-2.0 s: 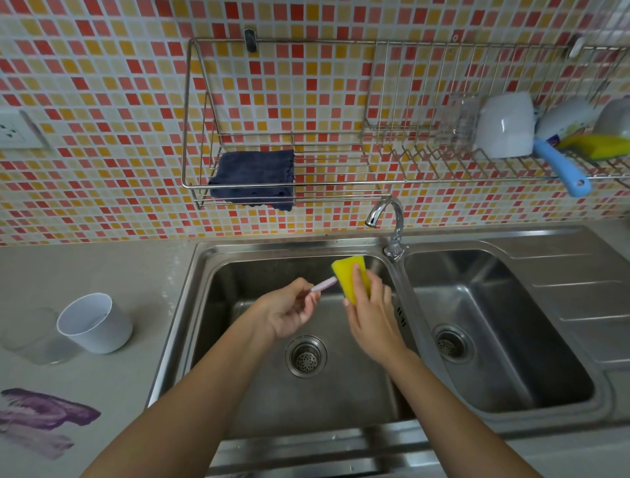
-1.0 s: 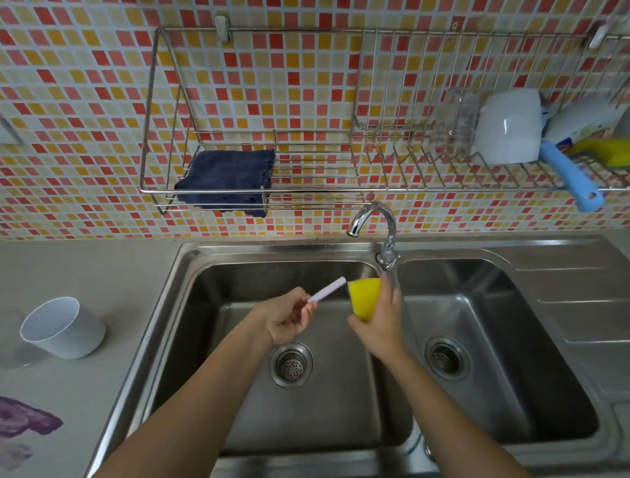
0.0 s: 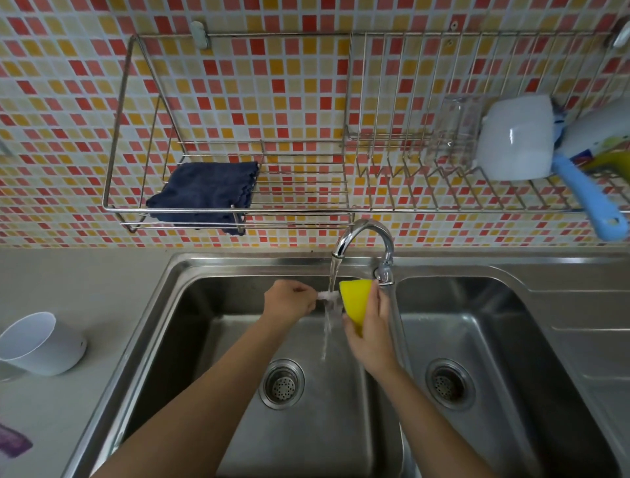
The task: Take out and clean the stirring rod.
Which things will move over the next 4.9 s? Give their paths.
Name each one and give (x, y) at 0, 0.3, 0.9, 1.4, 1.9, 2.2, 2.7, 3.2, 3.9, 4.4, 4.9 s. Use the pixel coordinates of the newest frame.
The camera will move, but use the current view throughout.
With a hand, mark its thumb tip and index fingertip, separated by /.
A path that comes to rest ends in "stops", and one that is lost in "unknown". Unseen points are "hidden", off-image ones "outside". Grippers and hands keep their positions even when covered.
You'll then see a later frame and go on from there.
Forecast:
white stirring rod: (327, 296) (338, 293) (334, 290) (338, 303) (338, 288) (328, 291) (329, 298) (330, 303) (337, 290) (330, 286) (312, 300)
yellow sponge: (355, 299) (363, 290) (353, 288) (351, 309) (357, 291) (346, 290) (349, 287) (347, 295) (360, 295) (352, 288) (333, 293)
left hand: (315, 297)/(321, 306) (327, 297)/(332, 301) (333, 289)/(336, 298) (343, 274)/(338, 277) (330, 276)/(332, 284) (327, 282)/(334, 291) (329, 287)/(330, 289) (342, 276)/(337, 267) (328, 274)/(329, 281) (325, 284)/(331, 291) (323, 279)/(322, 289)
right hand: (342, 312)/(374, 275) (350, 304)/(376, 268) (351, 303)/(373, 263) (339, 322)/(366, 287) (349, 305)/(378, 270) (347, 303)/(376, 266) (342, 302)/(367, 264) (333, 306)/(359, 274) (341, 302)/(373, 273) (343, 301)/(371, 267) (323, 301)/(337, 262)

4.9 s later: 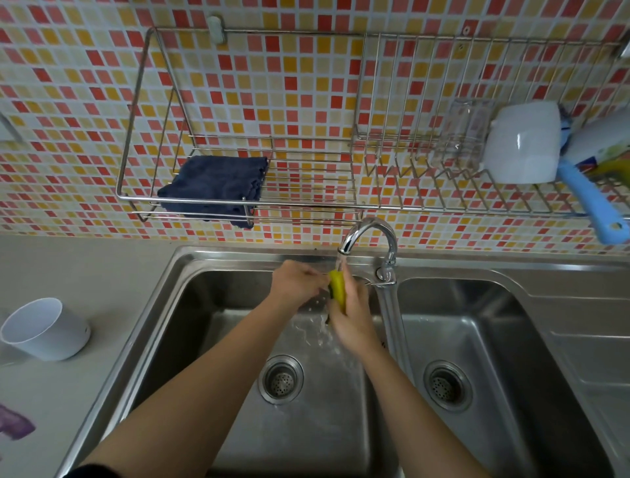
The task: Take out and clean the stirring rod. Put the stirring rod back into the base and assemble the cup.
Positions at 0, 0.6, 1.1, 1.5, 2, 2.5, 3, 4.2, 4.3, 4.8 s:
white stirring rod: (316, 295) (296, 310) (299, 324) (284, 311) (250, 332) (241, 321) hidden hidden hidden hidden
yellow sponge: (337, 289) (372, 279) (337, 320) (333, 301) (284, 170) (270, 186) stops
white cup base: (46, 329) (46, 329) (46, 329) (46, 329) (46, 329) (46, 329) (46, 329) (65, 336) (68, 337) (74, 332)
left hand: (328, 275)/(327, 285) (291, 288)/(291, 294) (300, 303)/(299, 303) (285, 314)/(284, 309) (257, 320)/(256, 320) (238, 323)/(240, 321) (69, 268)/(66, 280) (46, 305)/(51, 305) stops
right hand: (326, 297)/(341, 259) (367, 288)/(391, 256) (340, 322)/(340, 319) (326, 281)/(334, 306) (293, 156)/(308, 137) (246, 153)/(252, 160) (201, 353)/(199, 358) outside/(62, 295) outside/(61, 297) (13, 361)/(56, 300)

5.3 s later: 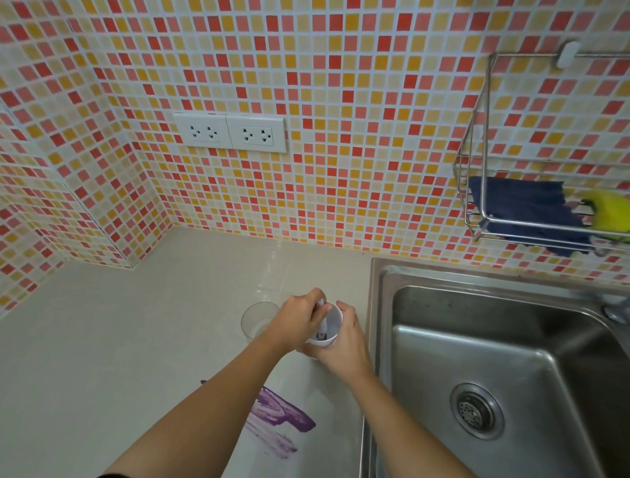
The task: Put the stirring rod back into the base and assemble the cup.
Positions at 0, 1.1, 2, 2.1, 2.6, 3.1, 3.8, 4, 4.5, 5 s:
white cup base: (326, 326) (325, 330) (323, 328) (322, 328) (349, 326) (348, 320) (322, 317) (323, 319) (318, 321) (321, 327)
clear plastic cup: (258, 321) (258, 321) (258, 321) (258, 321) (299, 327) (319, 329) (321, 353) (317, 352) (314, 354) (313, 357)
left hand: (327, 301)/(323, 301) (327, 308)/(326, 307) (307, 304)/(312, 282) (287, 303)/(290, 270) (303, 351)/(300, 300) (321, 359)/(317, 299) (327, 364)/(315, 318) (327, 362)/(313, 317) (323, 359)/(312, 310) (317, 364)/(310, 315)
right hand: (294, 343)/(333, 299) (310, 354)/(327, 310) (311, 356)/(326, 310) (309, 360)/(327, 314) (350, 359)/(361, 311) (366, 342)/(343, 289) (309, 334)/(318, 280) (313, 346)/(326, 282) (323, 348)/(321, 286) (318, 349)/(329, 294)

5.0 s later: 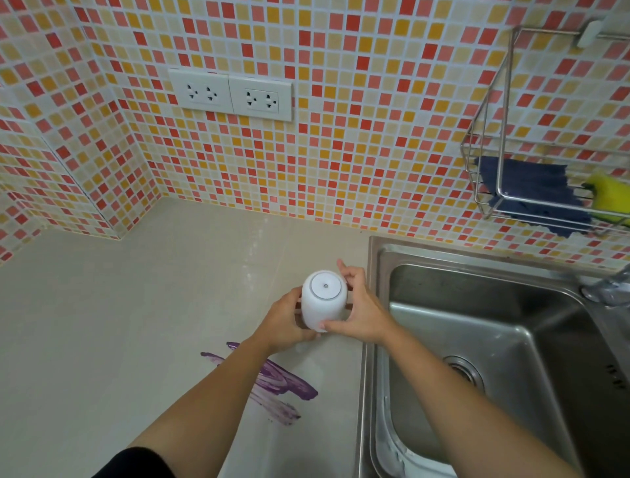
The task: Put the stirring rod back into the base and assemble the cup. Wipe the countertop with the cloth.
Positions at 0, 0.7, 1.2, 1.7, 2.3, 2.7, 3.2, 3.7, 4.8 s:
dark blue cloth: (532, 194) (532, 194) (532, 194) (540, 195) (585, 147) (336, 244) (183, 370) (187, 336) (250, 367)
left hand: (320, 336)/(312, 290) (296, 321)/(301, 273) (510, 171)/(528, 126) (501, 177)/(481, 174) (574, 84)/(548, 88) (330, 186)/(329, 192) (197, 408)/(194, 370) (214, 332)/(211, 307) (266, 374)/(270, 353)
right hand: (324, 322)/(335, 268) (332, 309)/(334, 268) (598, 184)/(584, 150) outside/(626, 177) outside (402, 332)/(398, 290) (341, 363)/(351, 334) (342, 369)/(352, 335) (346, 369)/(352, 334)

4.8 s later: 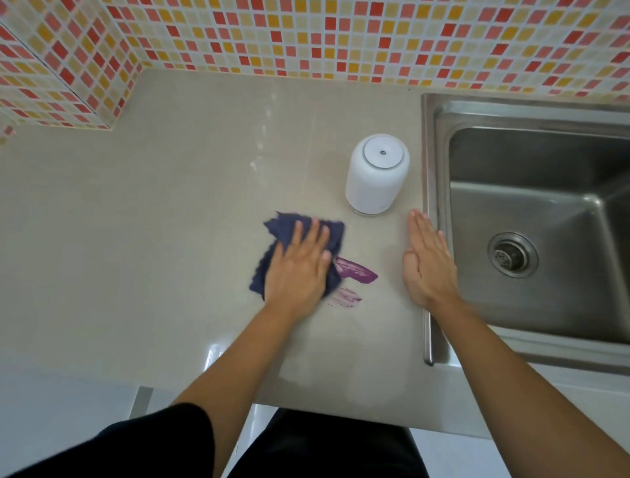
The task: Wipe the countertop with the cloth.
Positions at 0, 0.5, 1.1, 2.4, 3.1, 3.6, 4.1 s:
white cup base: (377, 174) (378, 172) (414, 126) (435, 117) (442, 117) (439, 114) (375, 131)
dark blue cloth: (298, 256) (262, 244) (354, 284) (314, 307) (219, 248) (327, 324) (319, 316)
left hand: (319, 261)/(318, 241) (284, 240)/(283, 220) (381, 290)/(381, 267) (347, 335)/(354, 299) (260, 240)/(249, 218) (332, 323)/(350, 303) (338, 333)/(356, 313)
right hand: (412, 250)/(412, 213) (355, 213)/(388, 155) (381, 174)/(415, 122) (399, 162)/(440, 107) (408, 159)/(448, 105) (406, 155)/(444, 107) (346, 166)/(387, 127)

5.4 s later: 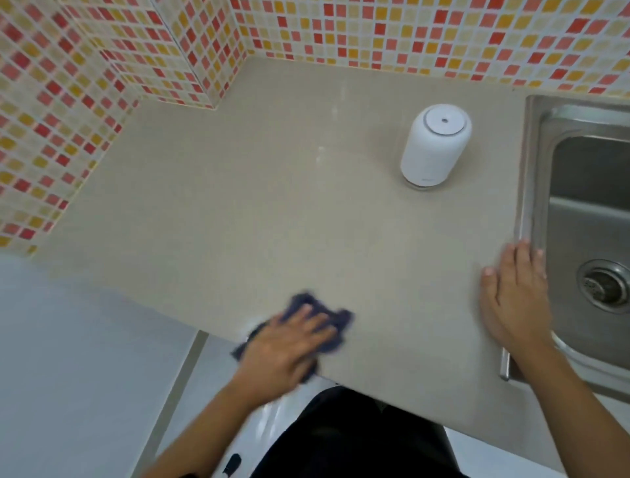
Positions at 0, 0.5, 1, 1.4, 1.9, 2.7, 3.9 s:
dark blue cloth: (298, 333) (378, 324) (387, 304) (543, 451) outside hidden outside
left hand: (296, 337)/(307, 312) (402, 349)/(413, 316) (420, 325)/(416, 294) (562, 467)/(562, 422) outside unknown
right hand: (490, 270)/(513, 249) (501, 286)/(519, 260) outside outside outside unknown

